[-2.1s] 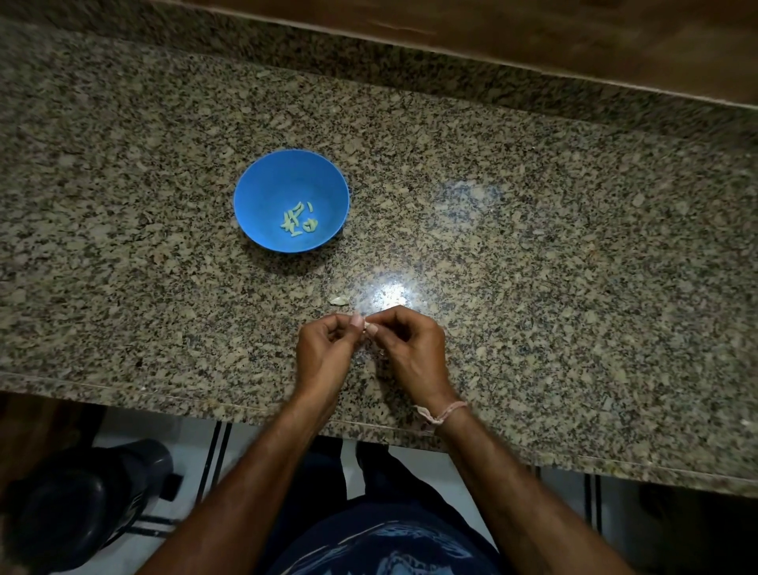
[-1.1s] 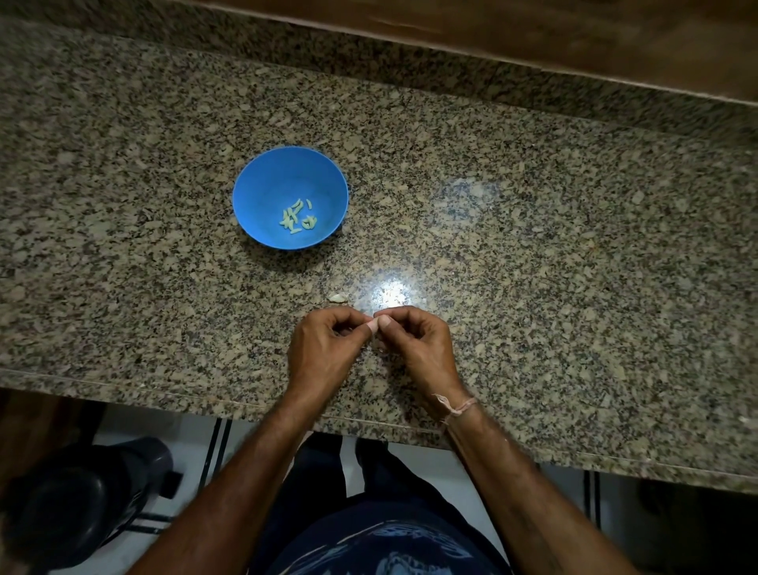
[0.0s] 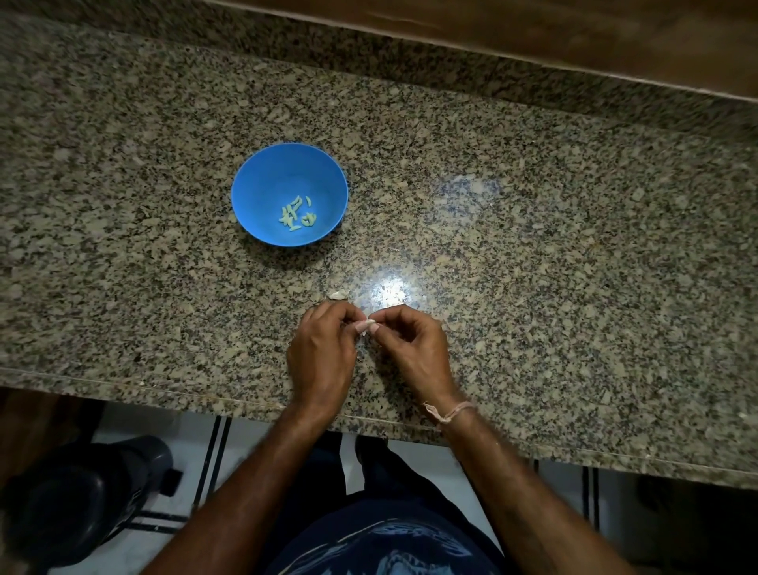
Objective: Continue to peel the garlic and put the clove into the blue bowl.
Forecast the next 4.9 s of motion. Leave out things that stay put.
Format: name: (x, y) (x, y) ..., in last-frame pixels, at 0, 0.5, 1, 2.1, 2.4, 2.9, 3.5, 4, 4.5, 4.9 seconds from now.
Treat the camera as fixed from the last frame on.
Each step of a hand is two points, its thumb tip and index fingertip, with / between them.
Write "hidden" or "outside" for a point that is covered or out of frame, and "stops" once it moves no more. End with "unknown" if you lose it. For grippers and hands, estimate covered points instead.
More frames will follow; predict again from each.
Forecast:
small garlic clove: (368, 324) (365, 327) (360, 327) (331, 318) (321, 315) (305, 309) stops
bits of garlic skin: hidden hidden hidden (353, 321) (381, 316) hidden hidden hidden hidden hidden
left hand: (360, 321)/(360, 320) (349, 325)/(357, 323) (349, 323)/(353, 323) (324, 316)/(324, 317) (324, 326)/(314, 305) (364, 328)/(364, 328) (357, 335)/(355, 332) (384, 256)/(379, 237) (387, 235)/(392, 240) (333, 283)/(334, 286)
right hand: (370, 326)/(373, 319) (384, 329)/(379, 321) (374, 328)/(375, 325) (357, 318)/(357, 316) (388, 321)/(383, 304) (410, 344)/(406, 327) (407, 353)/(404, 332) (418, 314)/(416, 294) (426, 302)/(428, 286) (403, 342)/(428, 294)

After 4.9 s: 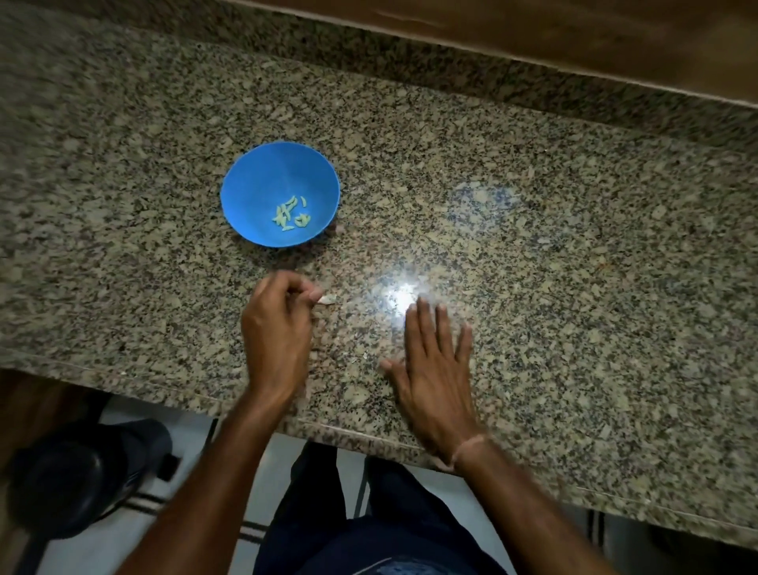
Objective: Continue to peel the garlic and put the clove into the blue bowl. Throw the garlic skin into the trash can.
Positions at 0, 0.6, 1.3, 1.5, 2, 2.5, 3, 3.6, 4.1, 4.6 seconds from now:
bits of garlic skin: hidden hidden hidden hidden (62, 478) outside outside hidden hidden hidden
left hand: (314, 288)/(314, 291) (289, 357)/(285, 365) (285, 371)/(278, 379) (278, 373)/(271, 385) (24, 499)/(25, 507) outside outside (65, 504)/(67, 501) unknown
right hand: (386, 354)/(417, 306) (338, 349)/(373, 296) (359, 340)/(349, 333) (345, 362)/(332, 370) (90, 473)/(56, 494) outside outside (66, 484)/(75, 486) unknown

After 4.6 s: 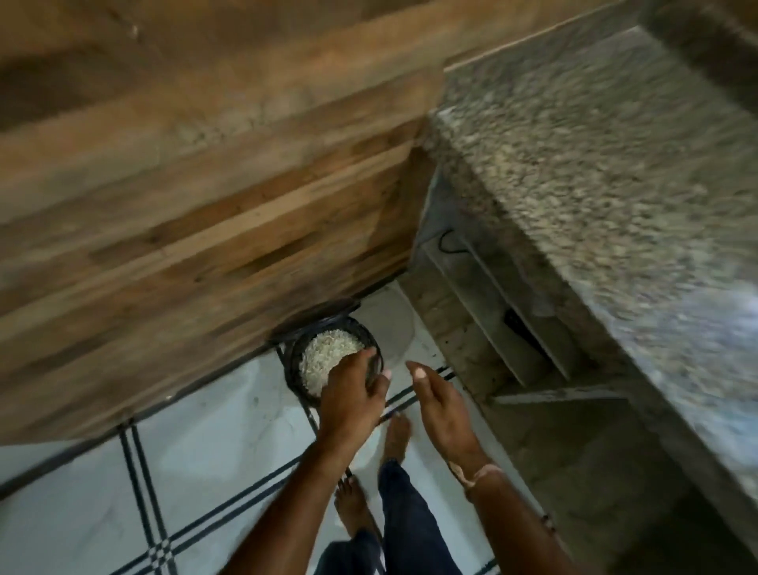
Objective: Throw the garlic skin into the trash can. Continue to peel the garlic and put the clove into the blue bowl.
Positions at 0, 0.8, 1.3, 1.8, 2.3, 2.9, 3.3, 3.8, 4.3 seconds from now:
left hand: (388, 370)/(376, 348) outside outside outside outside outside outside outside outside
right hand: (415, 370)/(406, 363) outside outside outside outside outside outside outside outside

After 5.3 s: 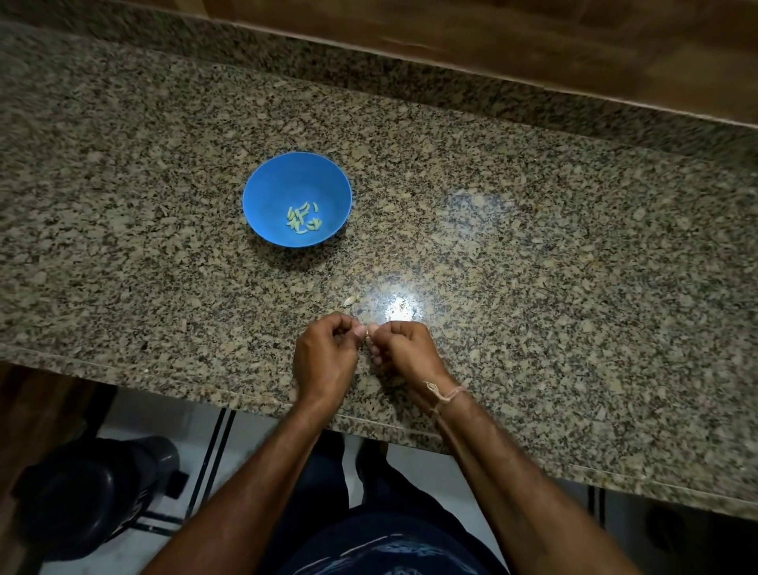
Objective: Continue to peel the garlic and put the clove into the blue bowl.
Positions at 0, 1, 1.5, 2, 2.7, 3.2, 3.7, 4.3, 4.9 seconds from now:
plump garlic clove: (367, 331) (364, 318) (362, 319) (358, 322) (359, 327) (350, 318) (357, 323) (362, 324) (363, 321)
left hand: (360, 324)/(358, 326) (359, 312)/(364, 326) (356, 315)/(360, 328) (350, 313)/(349, 329) (353, 317)/(355, 334) (345, 310)/(347, 328) (349, 317)/(351, 326) (350, 321)/(355, 322) (356, 320)/(357, 316)
right hand: (369, 328)/(371, 344) (369, 316)/(368, 333) (370, 316)/(373, 331) (366, 318)/(363, 324) (368, 325)/(371, 335) (378, 328)/(378, 336) (361, 324)/(364, 324) (365, 325)/(358, 333) (367, 321)/(365, 329)

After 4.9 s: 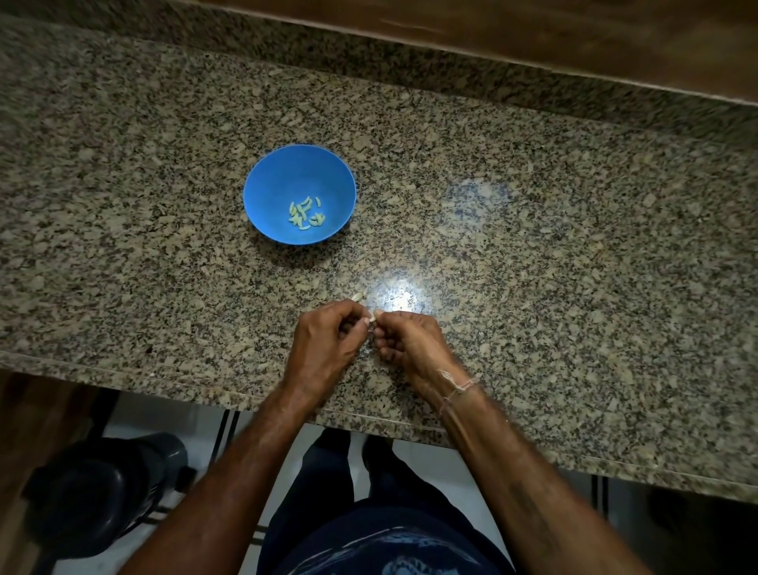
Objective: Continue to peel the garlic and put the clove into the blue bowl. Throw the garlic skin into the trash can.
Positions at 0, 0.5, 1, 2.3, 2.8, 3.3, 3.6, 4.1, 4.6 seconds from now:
bits of garlic skin: hidden hidden hidden hidden (371, 314) (126, 420) outside outside hidden
left hand: (364, 318)/(366, 314) (352, 313)/(356, 317) (361, 315)/(361, 316) (367, 316)/(371, 319) (345, 324)/(344, 324) (98, 454)/(93, 464) outside outside (73, 527)/(79, 526)
right hand: (376, 318)/(374, 327) (375, 325)/(370, 328) (375, 324)/(375, 320) (389, 326)/(388, 299) (384, 308)/(374, 314) (126, 418)/(125, 437) outside outside (82, 499)/(88, 504)

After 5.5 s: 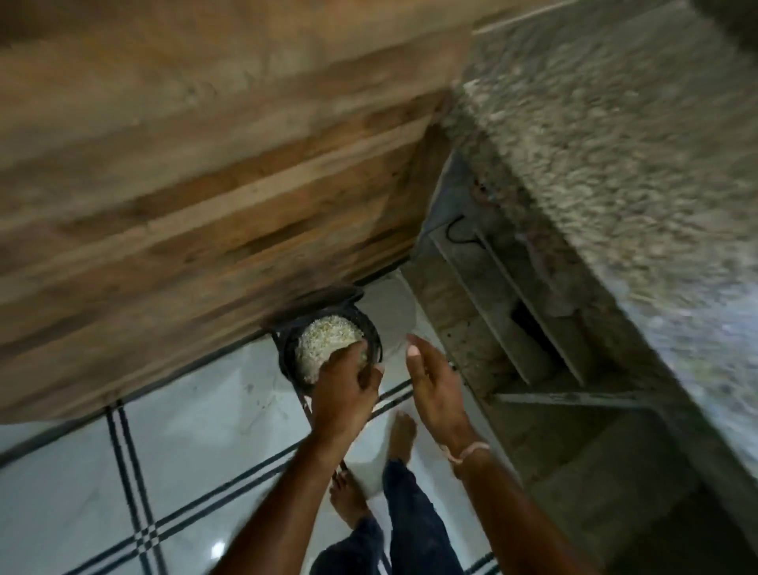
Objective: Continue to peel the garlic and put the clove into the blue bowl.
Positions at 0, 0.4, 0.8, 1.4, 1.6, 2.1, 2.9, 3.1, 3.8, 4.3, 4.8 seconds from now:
left hand: (378, 365)/(366, 343) (691, 477)/(674, 423) outside outside outside outside outside outside outside outside outside
right hand: (410, 346)/(406, 334) (745, 497)/(708, 451) outside outside outside outside outside outside outside outside outside

